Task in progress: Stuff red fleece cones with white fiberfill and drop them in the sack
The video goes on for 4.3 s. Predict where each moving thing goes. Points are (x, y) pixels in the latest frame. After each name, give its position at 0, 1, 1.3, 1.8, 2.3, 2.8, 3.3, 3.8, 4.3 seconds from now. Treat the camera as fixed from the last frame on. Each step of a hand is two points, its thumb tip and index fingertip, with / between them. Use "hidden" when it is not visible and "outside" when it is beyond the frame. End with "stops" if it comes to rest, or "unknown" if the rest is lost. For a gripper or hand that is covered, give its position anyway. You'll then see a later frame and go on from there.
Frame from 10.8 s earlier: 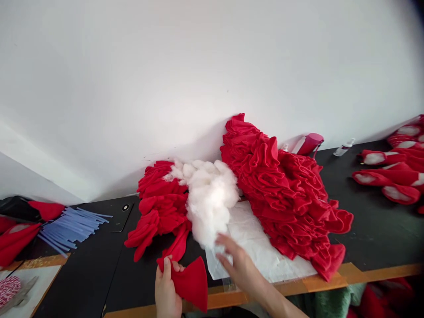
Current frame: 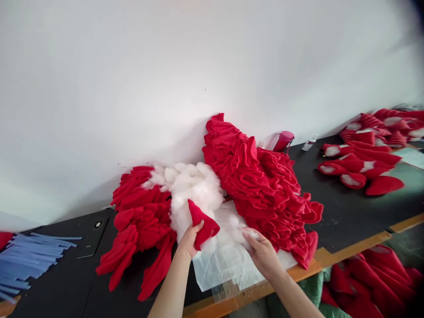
red fleece cone: (203, 225) (197, 246) (201, 254) (215, 246) (208, 244) (213, 241) (216, 242) (213, 250) (208, 249)
wad of white fiberfill: (237, 232) (211, 271) (216, 271) (218, 271) (217, 266) (213, 255) (214, 258) (213, 264) (209, 260)
left hand: (205, 220)/(207, 220) (201, 245)/(207, 236) (205, 255)/(212, 245) (209, 259)/(208, 257) (210, 250)/(210, 246) (220, 262)/(205, 239) (212, 266)/(203, 245) (209, 265)/(203, 246) (204, 258)/(198, 247)
right hand: (244, 235)/(238, 234) (224, 272)/(201, 254) (223, 258)/(212, 238) (223, 248)/(225, 248) (218, 258)/(212, 245) (221, 241)/(220, 235) (222, 242)/(223, 237) (221, 250)/(221, 241) (216, 250)/(214, 239)

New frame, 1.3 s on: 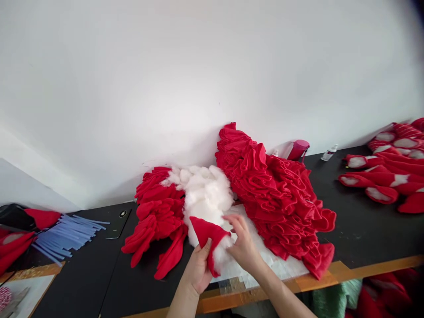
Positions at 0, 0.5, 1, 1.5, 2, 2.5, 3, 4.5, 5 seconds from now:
red fleece cone: (210, 238) (222, 234) (216, 231) (221, 231) (224, 232) (220, 238) (216, 237) (223, 240) (221, 243)
wad of white fiberfill: (222, 252) (224, 254) (223, 249) (220, 242) (221, 245) (220, 249) (216, 246) (226, 252) (223, 255)
left hand: (213, 236)/(219, 232) (216, 245)/(216, 242) (218, 237)/(218, 233) (225, 247)/(214, 228) (218, 249)/(212, 234) (216, 249)/(212, 235) (212, 245)/(207, 235) (219, 243)/(216, 240) (213, 246)/(215, 247)
right hand: (229, 243)/(219, 226) (229, 237)/(231, 237) (224, 242)/(220, 232) (228, 231)/(227, 227) (228, 232)/(229, 229) (227, 239)/(227, 232) (223, 238)/(221, 229) (234, 241)/(224, 235) (231, 243)/(221, 236)

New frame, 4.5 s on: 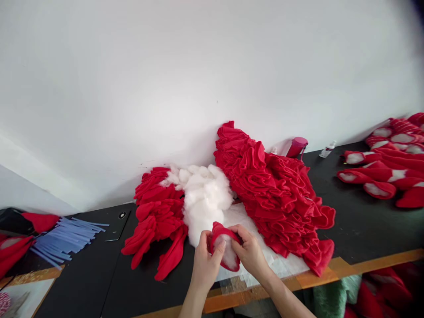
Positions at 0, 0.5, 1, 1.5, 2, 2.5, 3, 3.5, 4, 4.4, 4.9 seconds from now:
red fleece cone: (224, 240) (222, 244) (218, 239) (222, 239) (204, 241) (204, 239) (198, 246) (167, 263) (149, 267) (146, 269) (147, 262)
wad of white fiberfill: (227, 252) (224, 255) (223, 249) (223, 244) (216, 244) hidden hidden hidden hidden hidden hidden
left hand: (220, 243)/(217, 240) (213, 246)/(216, 247) (208, 241)/(209, 240) (220, 250)/(207, 234) (197, 227)/(196, 225) (207, 239)/(200, 226) (195, 244)/(192, 229) (155, 240)/(163, 236) (145, 248)/(157, 240) (141, 249)/(155, 244) (142, 247)/(157, 238)
right hand: (234, 241)/(225, 235) (232, 243)/(222, 236) (229, 240)/(221, 226) (233, 237)/(229, 228) (225, 241)/(222, 236) (218, 240)/(211, 238) (207, 247)/(205, 246) (175, 268)/(175, 263) (156, 285)/(165, 262) (133, 302)/(131, 278) (141, 283)/(148, 255)

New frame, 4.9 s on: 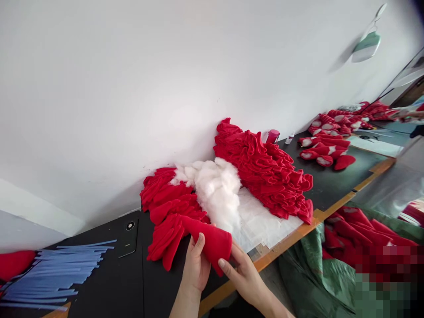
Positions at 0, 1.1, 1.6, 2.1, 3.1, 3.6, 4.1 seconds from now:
red fleece cone: (213, 244) (234, 221) (239, 218) (241, 220) (236, 242) (230, 242) (284, 267)
left hand: (203, 232)/(207, 224) (224, 210)/(217, 203) (226, 201)/(222, 202) (231, 207)/(226, 199) (226, 225)/(223, 219) (228, 230)/(231, 232) (252, 245)/(251, 242)
right hand: (218, 260)/(211, 238) (246, 218)/(238, 217) (252, 213)/(243, 212) (254, 217)/(245, 215) (250, 242)/(238, 232) (254, 259)/(248, 248) (306, 292)/(306, 298)

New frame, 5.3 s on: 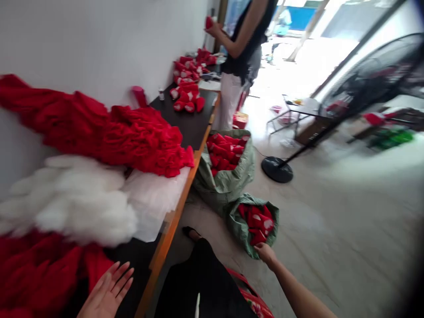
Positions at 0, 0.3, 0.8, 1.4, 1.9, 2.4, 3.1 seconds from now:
small wisp of white fiberfill: hidden hidden (126, 223) (130, 211) (141, 223) (130, 252) (135, 231)
flat red fleece cone: (97, 265) (97, 265) (97, 265) (97, 265) (97, 265) (106, 269) (72, 284)
left hand: (116, 269)/(123, 260) (90, 307)/(94, 301) (120, 249)/(109, 243) (132, 223)/(118, 216) (120, 261)/(108, 256) (110, 278)/(108, 289) (122, 229)/(126, 230)
right hand: (248, 239)/(251, 244) (189, 238)/(189, 238) (122, 225)/(124, 218) (124, 208)/(129, 205) (131, 224)/(137, 224) (126, 246)/(132, 248) (136, 231)/(132, 233)

